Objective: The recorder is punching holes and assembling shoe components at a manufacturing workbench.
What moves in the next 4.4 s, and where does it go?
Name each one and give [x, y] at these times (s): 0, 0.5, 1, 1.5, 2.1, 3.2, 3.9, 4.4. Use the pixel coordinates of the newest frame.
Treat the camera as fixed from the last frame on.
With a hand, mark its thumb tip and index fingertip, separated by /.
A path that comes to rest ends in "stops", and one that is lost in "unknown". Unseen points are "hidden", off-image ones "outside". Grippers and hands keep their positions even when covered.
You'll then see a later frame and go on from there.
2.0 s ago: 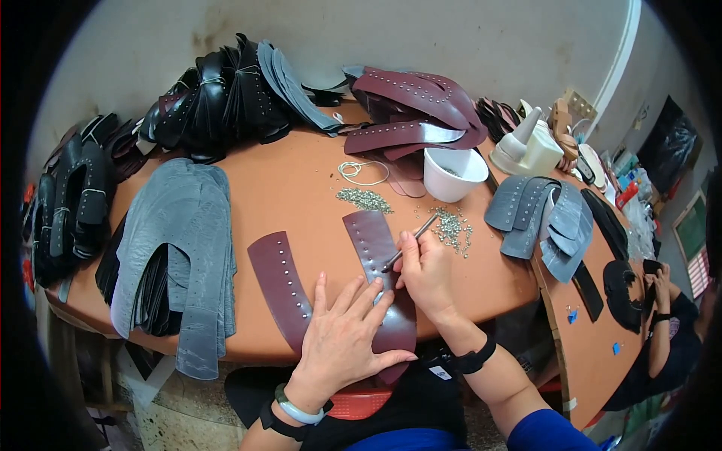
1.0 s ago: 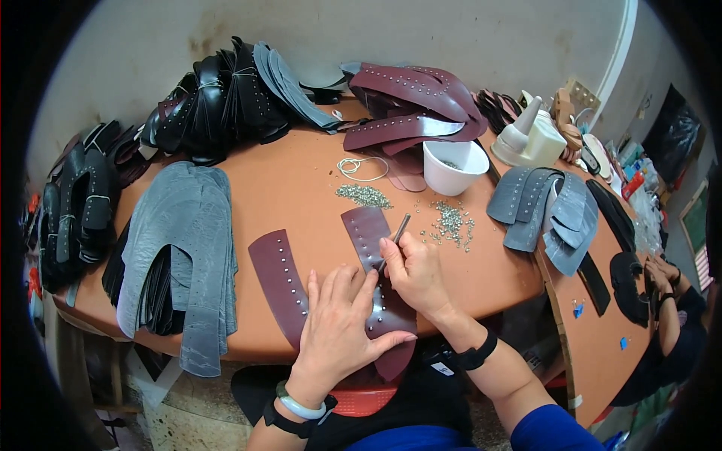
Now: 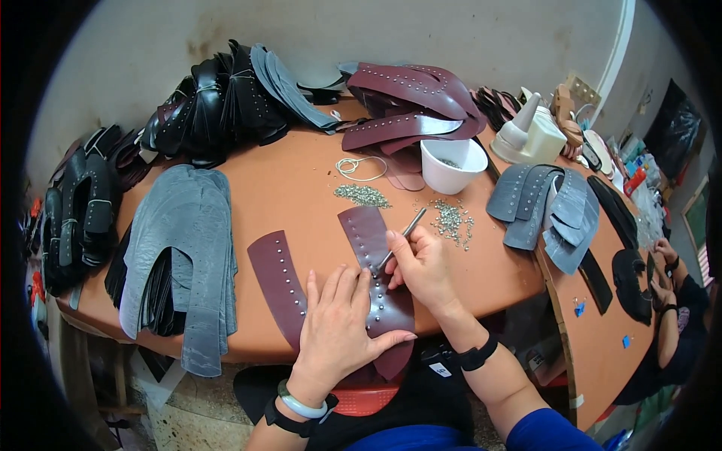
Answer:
thin metal rod tool: [400, 240] [396, 248] [402, 257] [453, 274] [393, 253] [390, 251] [378, 249] [493, 222]
left hand: [410, 337]/[361, 275] [368, 292]/[358, 268] [378, 306]/[363, 259] [376, 315]/[373, 281] [360, 293]/[343, 242] [364, 293]/[348, 245] [363, 293]/[352, 249] [356, 298]/[364, 274]
right hand: [391, 231]/[390, 247] [390, 234]/[388, 255] [405, 242]/[391, 255] [450, 269]/[430, 268] [384, 247]/[383, 258] [379, 249]/[383, 255] [368, 251]/[375, 253] [495, 211]/[482, 221]

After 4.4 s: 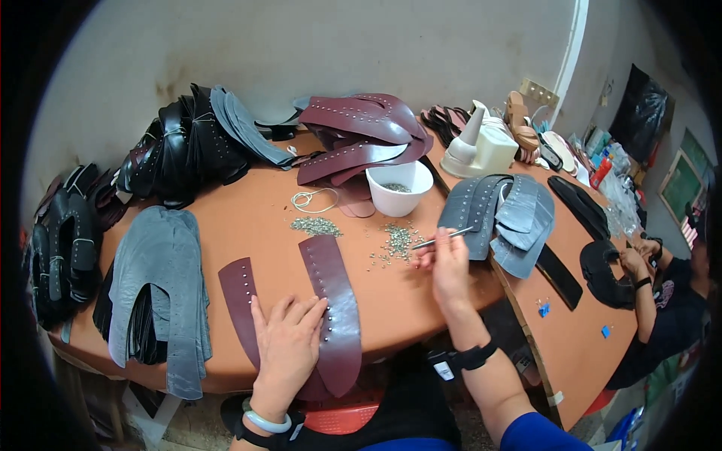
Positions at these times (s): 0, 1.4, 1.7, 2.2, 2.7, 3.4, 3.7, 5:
maroon U-shaped studded leather piece: [245, 322] [232, 331] [231, 333] [231, 342] [228, 342] [228, 340] [228, 342] hidden
thin metal rod tool: [442, 238] [417, 236] [419, 239] [338, 289] [333, 286] [327, 280] [345, 270] [342, 272]
left hand: [316, 322]/[320, 299] [288, 381]/[308, 356] [321, 394]/[312, 366] [341, 375]/[317, 336] [353, 361]/[318, 320] stops
right hand: [443, 227]/[431, 238] [409, 232]/[411, 240] [410, 234]/[407, 244] [329, 284]/[328, 295] [323, 283]/[325, 291] [317, 282]/[320, 287] [344, 255]/[339, 271] [333, 263]/[333, 277]

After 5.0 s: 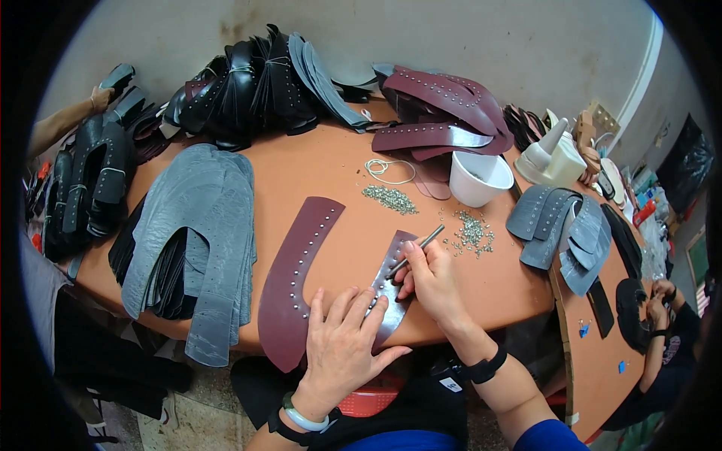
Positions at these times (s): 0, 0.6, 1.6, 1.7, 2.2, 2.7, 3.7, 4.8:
maroon U-shaped studded leather piece: hidden [277, 310] [280, 315] [280, 316] [284, 323] [293, 324] [293, 324] [286, 317]
thin metal rod tool: [414, 251] [412, 250] [411, 247] [413, 246] [445, 250] [450, 289] [483, 295] [497, 235]
right hand: [409, 241]/[402, 255] [405, 241]/[400, 255] [407, 237]/[398, 251] [410, 233]/[401, 248] [449, 233]/[439, 251] [457, 270]/[443, 290] [498, 281]/[487, 290] [492, 227]/[491, 235]

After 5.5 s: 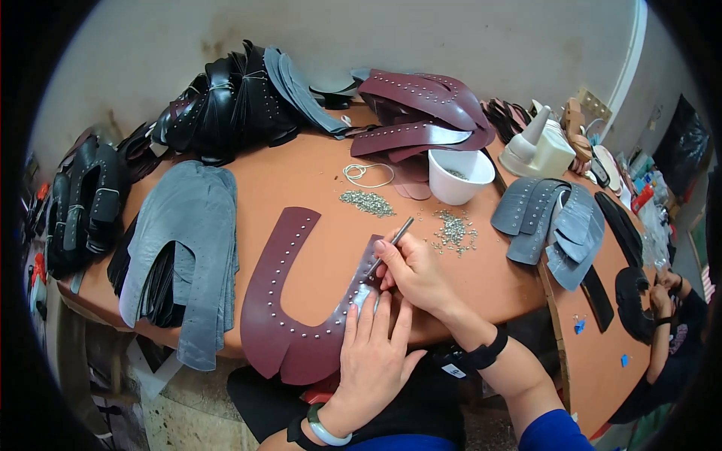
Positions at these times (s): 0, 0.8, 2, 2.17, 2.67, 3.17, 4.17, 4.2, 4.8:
thin metal rod tool: [390, 247] [386, 246] [398, 239] [398, 239] [399, 243] [398, 244] [409, 241] [407, 240] [401, 245]
left hand: [420, 351]/[407, 298] [410, 358]/[404, 301] [405, 357]/[410, 306] unknown
right hand: [378, 242]/[378, 252] [373, 246]/[377, 251] [387, 234]/[386, 245] [386, 235]/[385, 247] [390, 235]/[386, 247] [390, 236]/[386, 250] [392, 247]/[391, 245] [390, 246]/[389, 244] [389, 247]/[386, 248]

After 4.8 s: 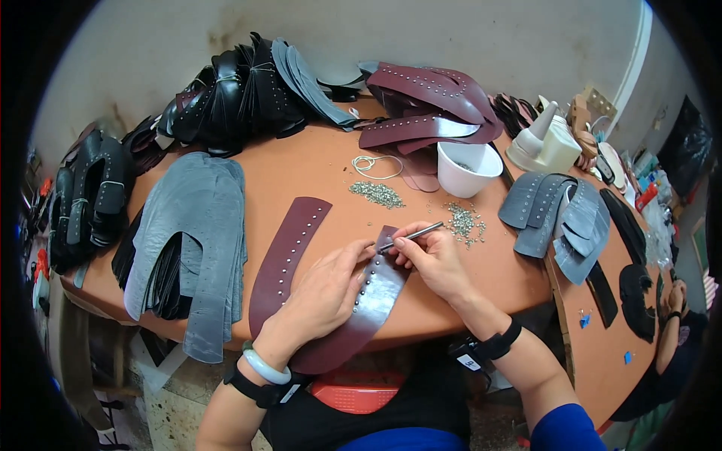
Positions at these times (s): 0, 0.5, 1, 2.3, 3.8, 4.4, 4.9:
maroon U-shaped studded leather piece: [267, 307] [266, 304] [267, 303] [266, 306] [274, 321] stops
thin metal rod tool: [410, 237] [407, 237] [408, 239] [428, 215] [459, 227] [519, 245] [521, 259]
left hand: [361, 275]/[367, 242] [365, 279]/[370, 232] [370, 285]/[363, 225] [383, 300]/[369, 228] [378, 316]/[372, 259] [422, 287]/[429, 241] [407, 290]/[407, 242]
right hand: [398, 239]/[395, 240] [395, 239]/[391, 240] [396, 242]/[393, 243] [414, 215]/[411, 224] [460, 229]/[453, 222] [513, 237]/[501, 236] [515, 252]/[508, 258]

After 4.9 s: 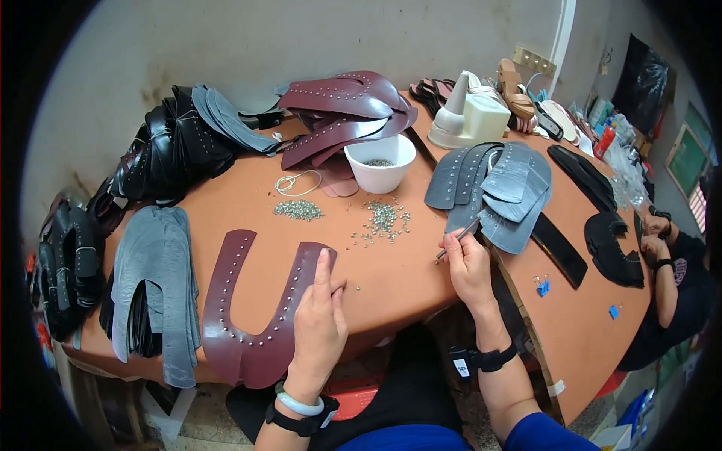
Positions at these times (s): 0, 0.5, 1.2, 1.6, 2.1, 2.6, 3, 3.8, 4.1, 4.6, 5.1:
thin metal rod tool: [457, 240] [450, 239] [350, 235] [332, 242] [327, 244] [383, 215] [415, 218] [388, 218] [396, 213] [346, 242] [346, 242]
left hand: [339, 294]/[322, 250] [319, 318]/[303, 280] [342, 329]/[328, 291] [366, 346]/[341, 293] [364, 350]/[340, 296] [347, 350]/[334, 298] [333, 356]/[334, 308] [350, 353]/[343, 304] [351, 352]/[343, 304] [352, 351]/[347, 306] [356, 355]/[349, 308]
right hand: [447, 235]/[444, 242] [440, 241]/[442, 246] [342, 229]/[335, 244] [321, 246]/[321, 254] [315, 250]/[316, 255] [374, 207]/[366, 222] [403, 217]/[399, 226] [379, 217]/[381, 220] [380, 214]/[381, 222] [334, 244]/[334, 253] [332, 245]/[335, 257]

